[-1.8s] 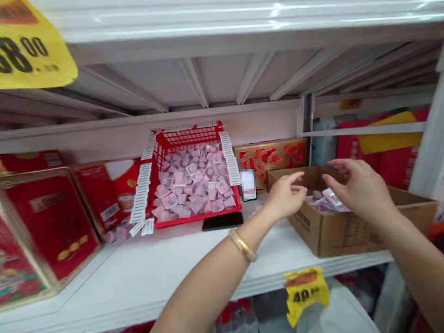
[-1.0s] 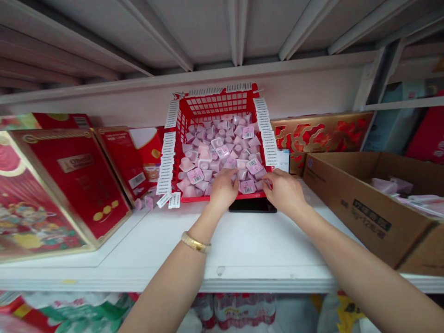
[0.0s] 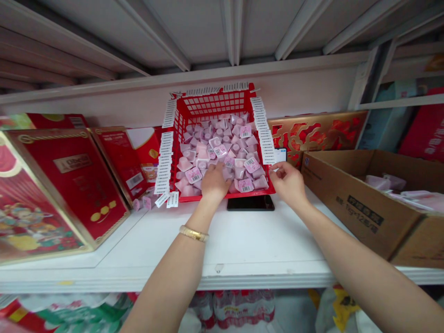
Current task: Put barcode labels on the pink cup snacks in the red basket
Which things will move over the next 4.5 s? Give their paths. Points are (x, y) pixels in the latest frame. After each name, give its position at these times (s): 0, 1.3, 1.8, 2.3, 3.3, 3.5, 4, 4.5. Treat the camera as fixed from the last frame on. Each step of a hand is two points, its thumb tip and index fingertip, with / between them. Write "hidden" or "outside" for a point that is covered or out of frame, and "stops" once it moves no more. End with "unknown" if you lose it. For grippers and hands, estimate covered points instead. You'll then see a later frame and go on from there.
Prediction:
pink cup snack: hidden (245, 178) (247, 183) (249, 186) (251, 186) (251, 186) (251, 185) (332, 162)
white barcode label: (273, 167) (257, 171) (250, 176) (250, 177) (254, 178) (252, 178) (255, 179) (340, 160)
left hand: (227, 179)/(224, 165) (250, 179)/(245, 174) (253, 187)/(252, 176) (252, 182)/(255, 178) (254, 182)/(256, 181) (254, 182)/(256, 180) (256, 186)/(255, 179) (331, 168)/(327, 151)
right hand: (270, 173)/(271, 171) (266, 172)/(268, 174) (258, 178)/(261, 180) (256, 178)/(260, 172) (255, 183)/(257, 179) (256, 180)/(257, 179) (253, 181)/(257, 179) (344, 162)/(347, 161)

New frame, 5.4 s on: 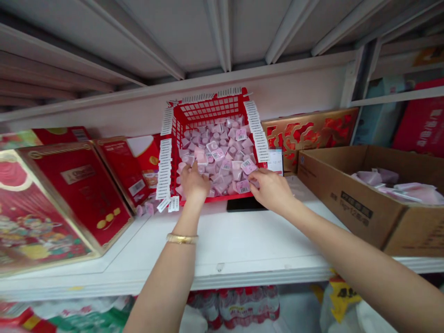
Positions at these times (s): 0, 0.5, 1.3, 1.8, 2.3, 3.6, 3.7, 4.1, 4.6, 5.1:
pink cup snack: hidden hidden (234, 177) (237, 182) (240, 186) (244, 192) (244, 191) (244, 192) (244, 190) (313, 162)
white barcode label: hidden (269, 166) (269, 166) (243, 177) (243, 178) (248, 185) (249, 185) (248, 186) (249, 185) (330, 162)
left hand: (202, 176)/(197, 163) (202, 182)/(199, 175) (240, 178)/(234, 173) (243, 185)/(242, 175) (242, 182)/(243, 177) (249, 188)/(249, 184) (249, 188)/(249, 185) (249, 188)/(249, 185) (247, 188)/(249, 182) (320, 166)/(318, 152)
right hand: (253, 184)/(248, 182) (268, 169)/(270, 169) (267, 160)/(273, 164) (248, 179)/(253, 180) (246, 180)/(251, 182) (243, 187)/(249, 185) (243, 188)/(249, 186) (244, 188)/(248, 186) (245, 188)/(248, 186) (325, 165)/(326, 164)

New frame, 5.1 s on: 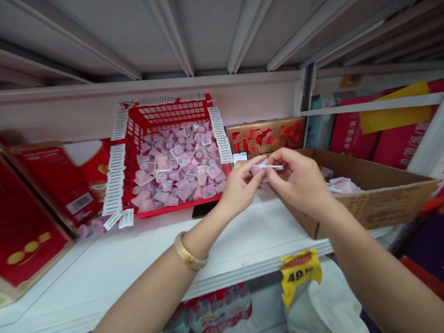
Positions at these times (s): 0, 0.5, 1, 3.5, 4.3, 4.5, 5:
white barcode label: hidden hidden hidden (119, 194) (179, 193) (180, 193) (186, 194)
left hand: (265, 172)/(266, 159) (278, 181)/(286, 164) (171, 198)/(182, 188) (179, 195)/(185, 189) (179, 196)/(182, 190) (181, 196)/(183, 191) (181, 197)/(188, 192)
right hand: (267, 171)/(267, 170) (303, 167)/(303, 160) (194, 202)/(191, 202) (133, 187)/(131, 191) (181, 195)/(193, 194) (181, 195)/(194, 194) (182, 198)/(193, 192)

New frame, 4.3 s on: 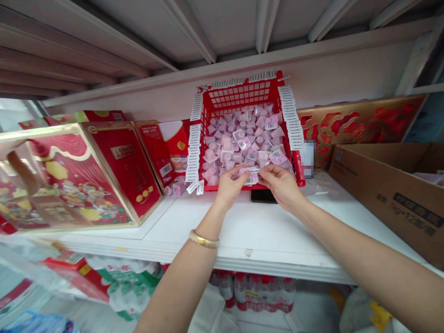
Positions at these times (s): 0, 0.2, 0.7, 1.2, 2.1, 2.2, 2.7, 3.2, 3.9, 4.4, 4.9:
pink cup snack: (250, 176) (250, 176) (255, 178) (254, 179) outside outside hidden hidden hidden hidden hidden
white barcode label: (251, 169) (251, 170) (258, 172) (258, 172) outside outside hidden hidden hidden hidden hidden
pink cup snack: hidden hidden hidden hidden hidden hidden hidden hidden (264, 164) (271, 167) (274, 173)
left hand: (252, 172)/(251, 168) (253, 172)/(251, 168) (255, 173)/(256, 171) (257, 174)/(258, 171) outside outside (272, 159)/(275, 149) (259, 173)/(261, 162) (261, 175)/(264, 169) (271, 178)/(268, 166) (213, 193)/(211, 196)
right hand: (259, 170)/(264, 173) (258, 171)/(264, 173) (258, 174)/(263, 171) (260, 175)/(263, 172) outside outside (313, 171)/(306, 169) (277, 176)/(271, 174) (278, 177)/(272, 173) (276, 177)/(273, 162) (272, 178)/(273, 166)

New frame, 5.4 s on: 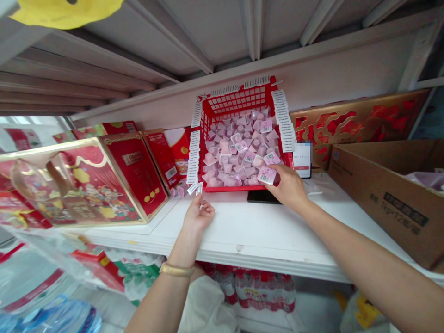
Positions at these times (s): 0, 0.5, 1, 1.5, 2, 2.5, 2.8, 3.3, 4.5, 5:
pink cup snack: (267, 176) (266, 176) (265, 179) (264, 180) (266, 175) (264, 179) (264, 181) (265, 182) outside hidden
white barcode label: (200, 188) (215, 184) (267, 170) (267, 172) (271, 167) (268, 173) (264, 174) (265, 176) hidden hidden
left hand: (203, 195)/(200, 200) (214, 189)/(209, 194) (264, 171)/(258, 174) (261, 173)/(257, 177) (261, 169)/(261, 168) (266, 176)/(267, 173) (267, 177)/(268, 174) (267, 178)/(269, 175) (426, 151)/(433, 128) (244, 168)/(247, 159)
right hand: (266, 180)/(266, 169) (265, 181)/(265, 168) (266, 182)/(268, 160) (266, 182)/(266, 162) (265, 180)/(269, 161) (262, 181)/(263, 171) (270, 178)/(266, 176) (270, 178)/(268, 177) outside (277, 178)/(274, 180)

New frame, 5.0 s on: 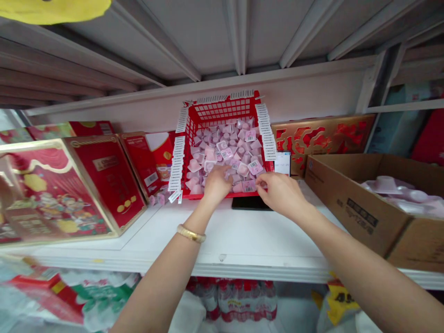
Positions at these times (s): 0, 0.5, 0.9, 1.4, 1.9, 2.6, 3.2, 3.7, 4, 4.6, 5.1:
white barcode label: (180, 197) (180, 197) (180, 197) (180, 197) (180, 197) (181, 197) (239, 184) (246, 182) (248, 182) (245, 177) (244, 181)
left hand: (229, 176)/(232, 167) (210, 184)/(211, 186) (237, 186)/(242, 186) (243, 191)/(240, 184) (231, 191)/(230, 187) (181, 206)/(179, 206) (238, 187)/(233, 190) (244, 183)/(239, 186) (247, 182)/(240, 186) (247, 182)/(248, 182) (244, 187)/(246, 181)
right hand: (260, 186)/(257, 188) (249, 188)/(246, 190) (240, 188)/(243, 183) (243, 192)/(244, 179) (242, 187)/(247, 179) (240, 190)/(247, 183) (242, 192)/(244, 184) (239, 192)/(242, 188) (242, 191)/(243, 187) (245, 189)/(245, 179) (244, 185)/(248, 180)

